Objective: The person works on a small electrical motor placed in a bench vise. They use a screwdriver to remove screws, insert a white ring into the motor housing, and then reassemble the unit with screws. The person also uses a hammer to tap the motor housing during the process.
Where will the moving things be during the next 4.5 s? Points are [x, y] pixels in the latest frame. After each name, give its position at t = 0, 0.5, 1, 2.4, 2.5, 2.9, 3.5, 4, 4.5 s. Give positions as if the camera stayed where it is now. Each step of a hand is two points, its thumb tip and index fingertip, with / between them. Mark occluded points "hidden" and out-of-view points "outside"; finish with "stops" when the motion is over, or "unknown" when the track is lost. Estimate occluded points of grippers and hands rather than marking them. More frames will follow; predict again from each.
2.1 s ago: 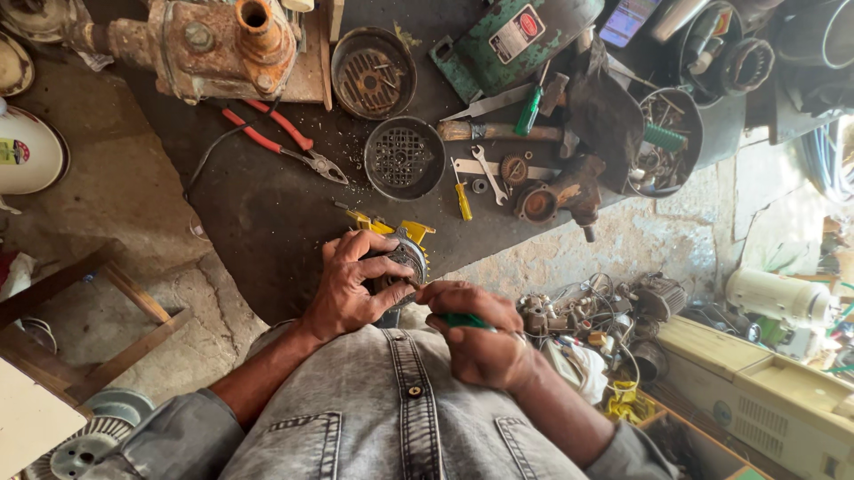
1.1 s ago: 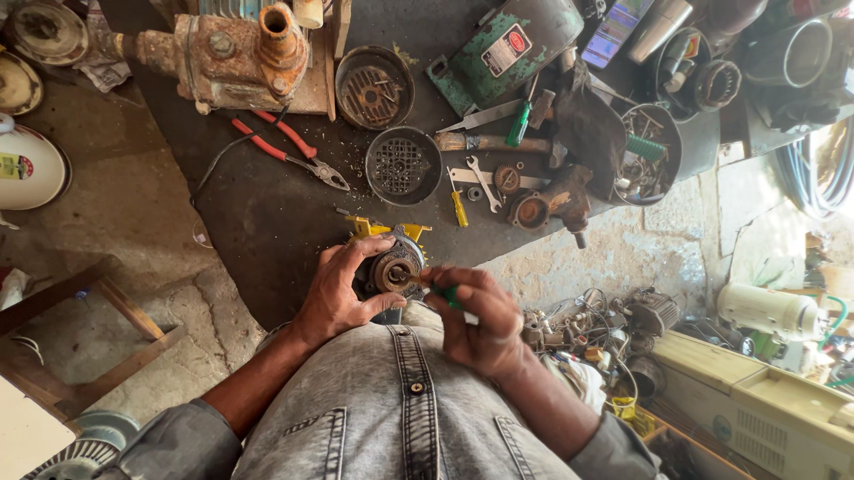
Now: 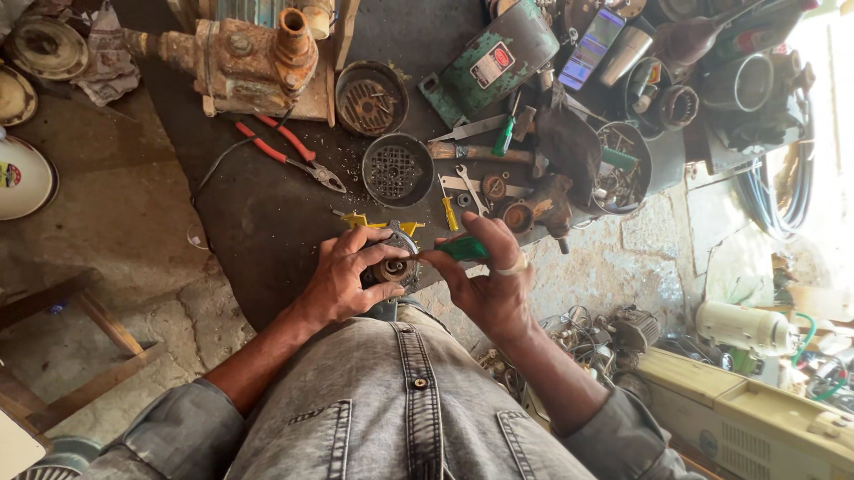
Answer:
long screwdriver with green handle and yellow shaft sleeve: [447, 249] [423, 246] hidden [435, 276] [431, 275] [432, 281] [443, 286] [414, 278] [448, 300]
left hand: [402, 296]/[403, 254] [401, 261]/[414, 249] [400, 265]/[411, 257] [416, 288]/[405, 239] [416, 290]/[407, 242] [413, 290]/[403, 236] [406, 299]/[392, 234] [408, 297]/[395, 228] [409, 285]/[388, 232]
right hand: [427, 256]/[470, 220] [426, 257]/[435, 242] [448, 250]/[447, 262] [464, 295]/[461, 295] [471, 294]/[451, 287] [457, 303]/[447, 292] [464, 306]/[470, 315] [440, 314]/[442, 316] [474, 339]/[455, 301]

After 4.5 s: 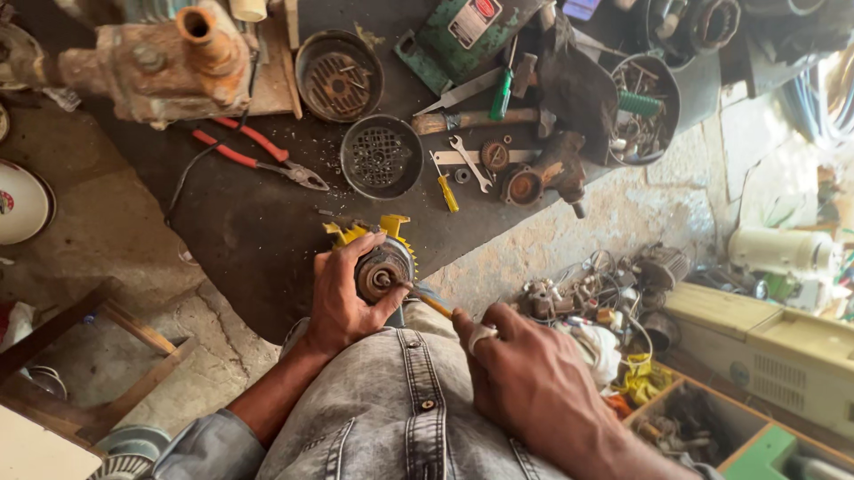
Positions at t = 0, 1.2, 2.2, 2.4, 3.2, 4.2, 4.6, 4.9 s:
long screwdriver with green handle and yellow shaft sleeve: [446, 312] [445, 309] [450, 307] [448, 303] [444, 308] [431, 298] [456, 309] [451, 310]
left hand: [406, 287]/[373, 236] [409, 284]/[374, 243] [408, 285]/[372, 247] [409, 286]/[374, 249] [412, 295]/[376, 246] [408, 293]/[379, 255] [399, 289]/[371, 249] [398, 293]/[369, 251]
right hand: [478, 355]/[454, 311] [470, 346]/[460, 327] [475, 330]/[460, 303] [471, 325]/[455, 301] [466, 329]/[454, 311] [455, 324]/[442, 311] [486, 344]/[462, 311] [477, 335]/[455, 308]

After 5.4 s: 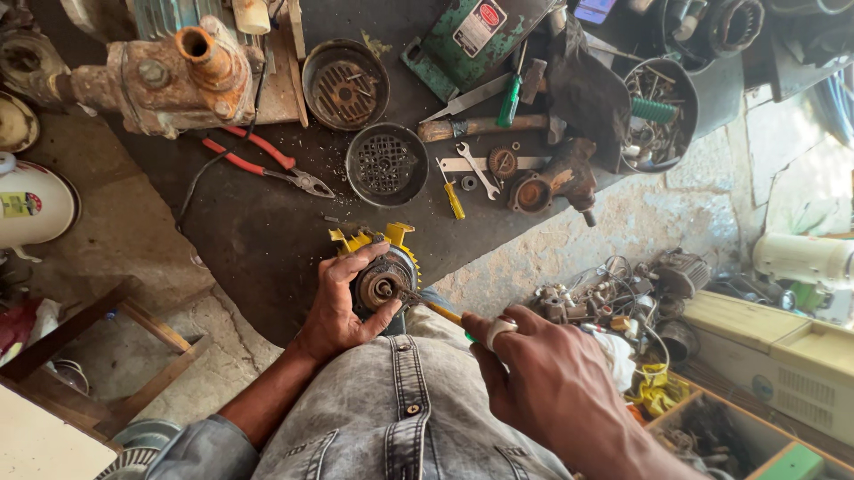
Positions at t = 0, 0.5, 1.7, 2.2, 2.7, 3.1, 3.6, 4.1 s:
long screwdriver with green handle and yellow shaft sleeve: [454, 317] [447, 328] [438, 342] [461, 348] [452, 336] stops
left hand: [396, 303]/[367, 262] [397, 304]/[368, 262] [402, 310]/[380, 274] [408, 308]/[375, 268] [411, 301]/[374, 263] [411, 305]/[375, 266] [411, 310]/[376, 272] [412, 311]/[381, 273]
right hand: [482, 347]/[459, 314] [472, 371]/[450, 333] [455, 395]/[436, 346] [488, 393]/[462, 350] [476, 389]/[456, 338] [484, 397]/[454, 339] [481, 394]/[451, 343] [474, 391]/[446, 346]

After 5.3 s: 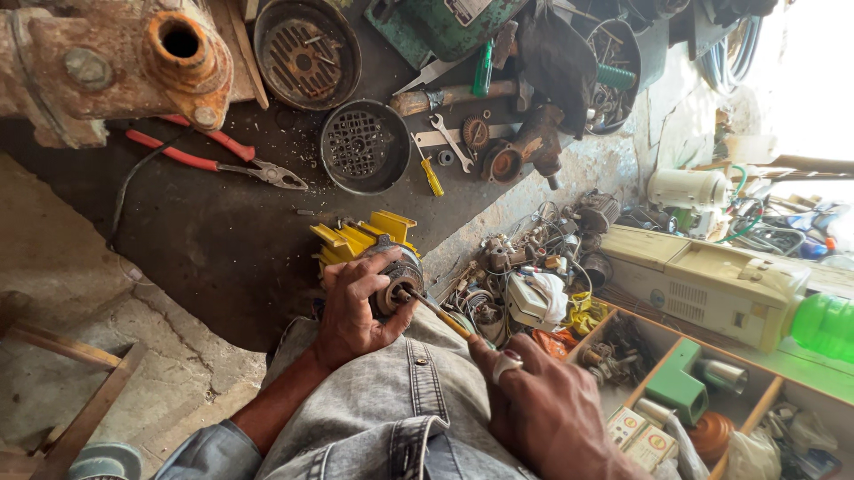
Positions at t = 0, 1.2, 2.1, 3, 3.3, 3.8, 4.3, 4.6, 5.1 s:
small motor with yellow finned housing: [392, 279] [387, 281] [390, 278] [371, 270] [369, 272] [381, 269] [388, 269] stops
long screwdriver with green handle and yellow shaft sleeve: [466, 333] [496, 340] [483, 351] [476, 267] stops
small yellow screwdriver: [430, 172] [430, 172] [430, 172] [430, 172] [418, 147] [479, 315] [436, 303] [441, 306] [444, 325]
left hand: [416, 303]/[386, 279] [405, 300]/[371, 275] [405, 299]/[375, 274] [396, 305]/[354, 248] [405, 288]/[343, 259] [407, 298]/[368, 229] [409, 297]/[373, 237] stops
right hand: [494, 374]/[470, 333] [506, 357]/[489, 326] [482, 360]/[455, 322] [404, 181]/[403, 162] [412, 166]/[402, 134] [445, 290]/[436, 279] [421, 280]/[417, 277] [425, 289]/[421, 288] [426, 304]/[427, 301]

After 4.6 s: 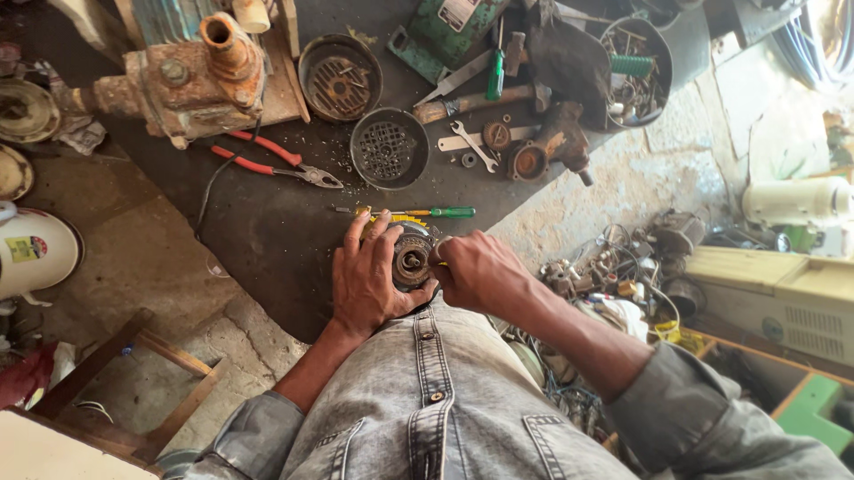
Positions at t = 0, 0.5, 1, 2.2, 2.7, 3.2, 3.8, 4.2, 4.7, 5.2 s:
small yellow screwdriver: [439, 263] [440, 273] [424, 263] [452, 276] [443, 258] [434, 261] [442, 260] [455, 264] [432, 252] hidden
right hand: [442, 270]/[440, 271] [441, 281]/[445, 281] [440, 277]/[445, 287] [440, 281]/[433, 275] [444, 277]/[444, 289] [438, 294]/[436, 286] [439, 280]/[438, 291] [451, 293]/[457, 294] [436, 278]/[444, 279] [455, 261]/[454, 265]

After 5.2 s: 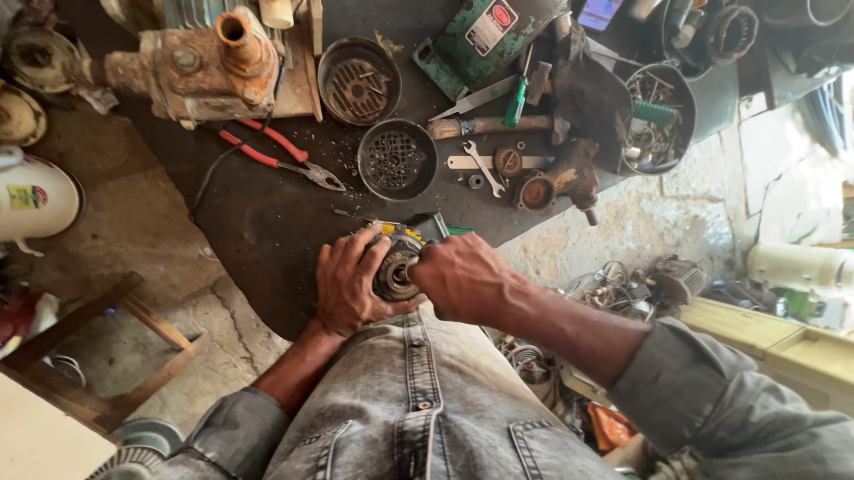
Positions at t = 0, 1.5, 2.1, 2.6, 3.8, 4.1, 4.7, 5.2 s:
small yellow screwdriver: hidden [411, 251] [427, 268] [436, 288] [412, 325] [414, 311] [409, 308] [389, 320]
left hand: [425, 300]/[387, 239] [433, 294]/[385, 226] [442, 286]/[389, 231] [415, 302]/[388, 228] [416, 309]/[388, 243] [411, 314]/[384, 244] [412, 313]/[382, 245] [407, 307]/[376, 241]
right hand: [445, 285]/[443, 289] [419, 253]/[412, 243] [449, 277]/[437, 259] [430, 294]/[430, 286] [409, 322]/[413, 323] [410, 316]/[417, 316] [404, 315]/[412, 309] [387, 329]/[396, 329]

